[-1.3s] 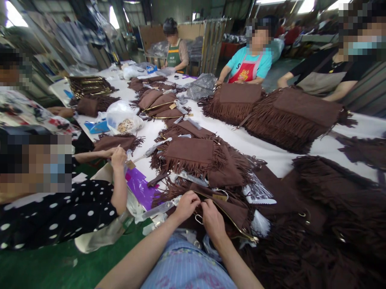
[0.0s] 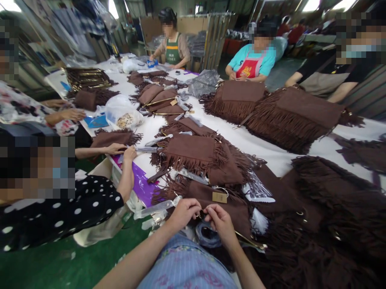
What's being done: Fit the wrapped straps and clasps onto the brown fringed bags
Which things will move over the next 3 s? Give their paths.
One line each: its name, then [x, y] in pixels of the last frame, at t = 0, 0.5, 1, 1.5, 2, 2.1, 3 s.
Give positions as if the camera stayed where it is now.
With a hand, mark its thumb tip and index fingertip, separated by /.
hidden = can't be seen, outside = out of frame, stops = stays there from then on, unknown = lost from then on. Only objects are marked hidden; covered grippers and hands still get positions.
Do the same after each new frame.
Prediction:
left hand: [200, 211]/[202, 214] [200, 211]/[202, 214] [199, 210]/[202, 214] [199, 213]/[201, 216] [196, 209]/[201, 208] [190, 211]/[198, 207] [192, 206]/[193, 210]
right hand: [208, 206]/[205, 211] [206, 209]/[203, 212] [206, 209]/[202, 213] [205, 212]/[202, 219] [210, 242]/[207, 240] [209, 251]/[206, 244] [222, 224]/[211, 214]

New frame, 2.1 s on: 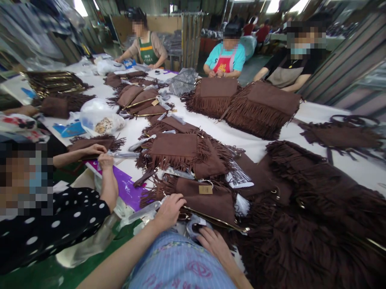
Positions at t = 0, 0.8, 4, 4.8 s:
brown fringed bag with paper tag: [205, 201] [204, 199] [172, 149] [172, 149]
brown fringed bag with gold zipper: [210, 161] [210, 161] [215, 161] [217, 187]
left hand: [178, 208]/[186, 203] [180, 203]/[182, 207] [206, 176]/[206, 175] [204, 217]/[201, 220]
right hand: [200, 243]/[197, 237] [210, 215]/[199, 207] unknown

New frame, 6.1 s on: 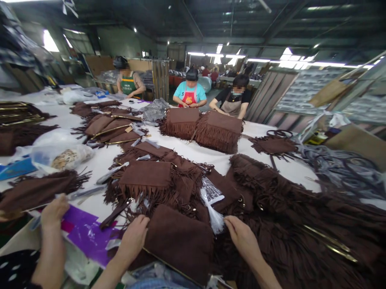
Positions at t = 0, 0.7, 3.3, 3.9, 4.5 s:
brown fringed bag with gold zipper: [180, 241] [171, 237] stops
gold clasp: hidden hidden [207, 169] [209, 159] [189, 196]
left hand: [143, 229]/[150, 227] [200, 216]/[204, 216] [201, 168]/[201, 166] [208, 161]/[209, 164] [187, 207]/[190, 207]
right hand: [226, 221]/[222, 224] [217, 190]/[214, 195] unknown

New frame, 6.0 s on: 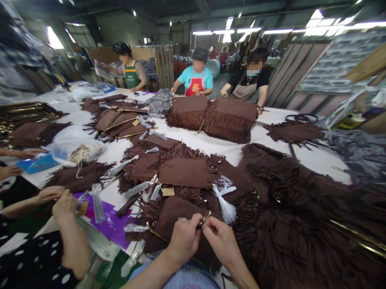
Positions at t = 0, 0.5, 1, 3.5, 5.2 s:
brown fringed bag with gold zipper: [181, 226] [181, 226] [181, 226] [187, 225] [181, 217]
left hand: [197, 229]/[203, 224] [196, 229]/[200, 222] [198, 230]/[203, 227] [187, 218]/[186, 220] [206, 239]/[206, 237]
right hand: [205, 225]/[204, 236] [206, 226]/[206, 237] [206, 226]/[208, 239] [206, 245]/[205, 224] unknown

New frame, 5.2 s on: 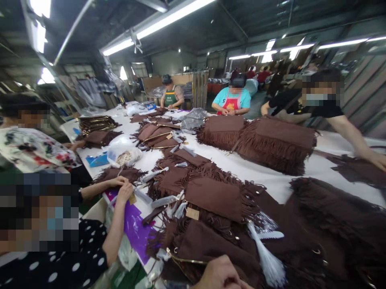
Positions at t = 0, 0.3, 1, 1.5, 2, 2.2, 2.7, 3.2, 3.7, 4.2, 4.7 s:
brown fringed bag with gold zipper: [208, 249] [214, 257] [215, 259] [215, 257] [216, 254] [216, 253] [214, 252] [218, 258] [216, 257] [217, 258] [219, 260]
left hand: outside outside outside outside outside/[242, 288] outside/[240, 288] outside outside outside outside outside

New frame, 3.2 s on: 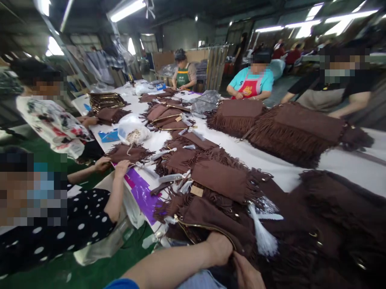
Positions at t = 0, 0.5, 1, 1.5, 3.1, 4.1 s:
brown fringed bag with gold zipper: [214, 225] [214, 222] [215, 224] [216, 225] [221, 232] [217, 236]
left hand: [226, 257]/[229, 250] [229, 249]/[227, 252] [233, 253]/[230, 252] [230, 254]/[231, 259] [202, 226]/[203, 226] [169, 234]/[177, 233]
right hand: [234, 260]/[228, 255] [239, 254]/[237, 254] [241, 256]/[237, 256] [240, 255]/[236, 255] outside [215, 259]/[212, 255]

